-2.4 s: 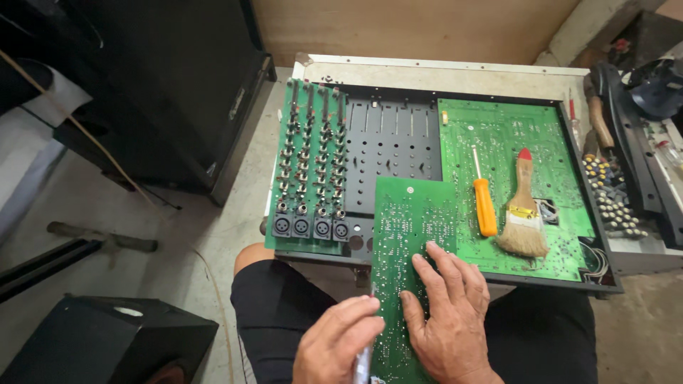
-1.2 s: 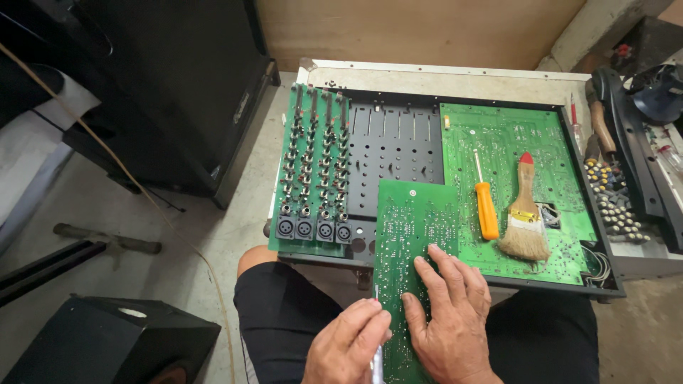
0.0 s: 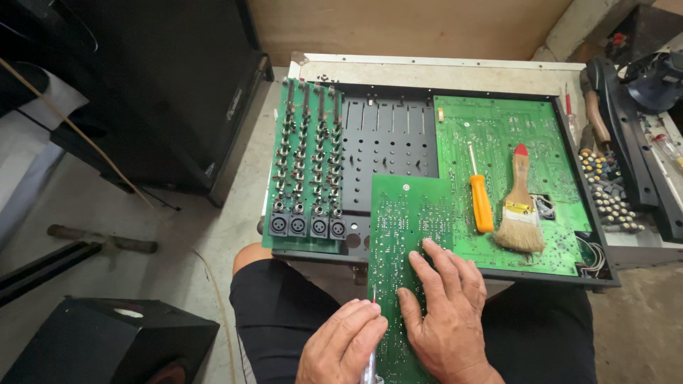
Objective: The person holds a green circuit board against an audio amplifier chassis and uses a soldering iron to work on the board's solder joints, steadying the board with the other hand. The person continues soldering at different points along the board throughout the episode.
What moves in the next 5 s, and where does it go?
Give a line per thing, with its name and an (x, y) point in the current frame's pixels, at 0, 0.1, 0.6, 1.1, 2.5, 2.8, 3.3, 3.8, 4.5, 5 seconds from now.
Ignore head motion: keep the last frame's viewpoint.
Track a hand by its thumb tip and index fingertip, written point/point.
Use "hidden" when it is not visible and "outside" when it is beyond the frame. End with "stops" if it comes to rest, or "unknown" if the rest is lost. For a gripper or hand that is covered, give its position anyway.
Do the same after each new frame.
clear-handled tool with red cap: (371, 354) (371, 354) (355, 336) (354, 340) (340, 334) (346, 336) (351, 333) (362, 336) (345, 333) (343, 324)
left hand: (376, 340)/(379, 320) (378, 337)/(379, 318) (376, 315)/(371, 300) (377, 318)/(373, 302) (366, 309)/(359, 296) (370, 313)/(363, 299) (369, 312)/(365, 300) (368, 309)/(370, 302) (370, 310)/(363, 299) (371, 305)/(364, 292)

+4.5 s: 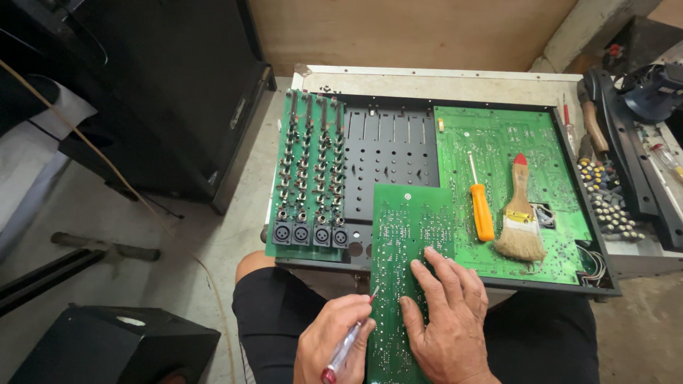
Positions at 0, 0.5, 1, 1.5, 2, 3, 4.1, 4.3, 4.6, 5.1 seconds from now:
clear-handled tool with red cap: (347, 341) (345, 332) (334, 318) (336, 326) (322, 309) (344, 340) (360, 354) (360, 356) (357, 350) (365, 350)
left hand: (371, 318)/(365, 307) (373, 313)/(365, 300) (366, 303)/(363, 292) (368, 308)/(361, 298) (356, 300)/(357, 287) (370, 324)/(366, 309) (377, 336)/(372, 317) (380, 338)/(374, 321) (380, 332)/(371, 316) (386, 331)/(376, 314)
right hand: (402, 301)/(416, 262) (402, 302)/(416, 262) (402, 300)/(416, 261) (401, 302)/(415, 262) (400, 300)/(415, 261) (409, 319)/(421, 288) (393, 331)/(399, 296) stops

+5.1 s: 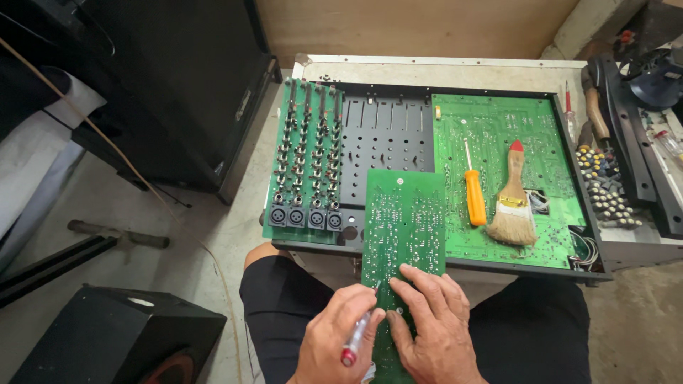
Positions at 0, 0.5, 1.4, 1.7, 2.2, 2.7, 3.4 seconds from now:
clear-handled tool with red cap: (360, 331) (370, 341) (344, 335) (347, 351) (358, 354) (374, 353) (382, 348)
left hand: (380, 313)/(371, 297) (386, 322)/(375, 306) (373, 314)/(361, 299) (372, 329)/(360, 315) (374, 337)/(363, 325) (388, 344)/(374, 331) (394, 333)/(379, 325)
right hand: (392, 314)/(397, 281) (393, 314)/(397, 281) (393, 315)/(400, 279) (409, 311)/(416, 281) (418, 315)/(421, 283) stops

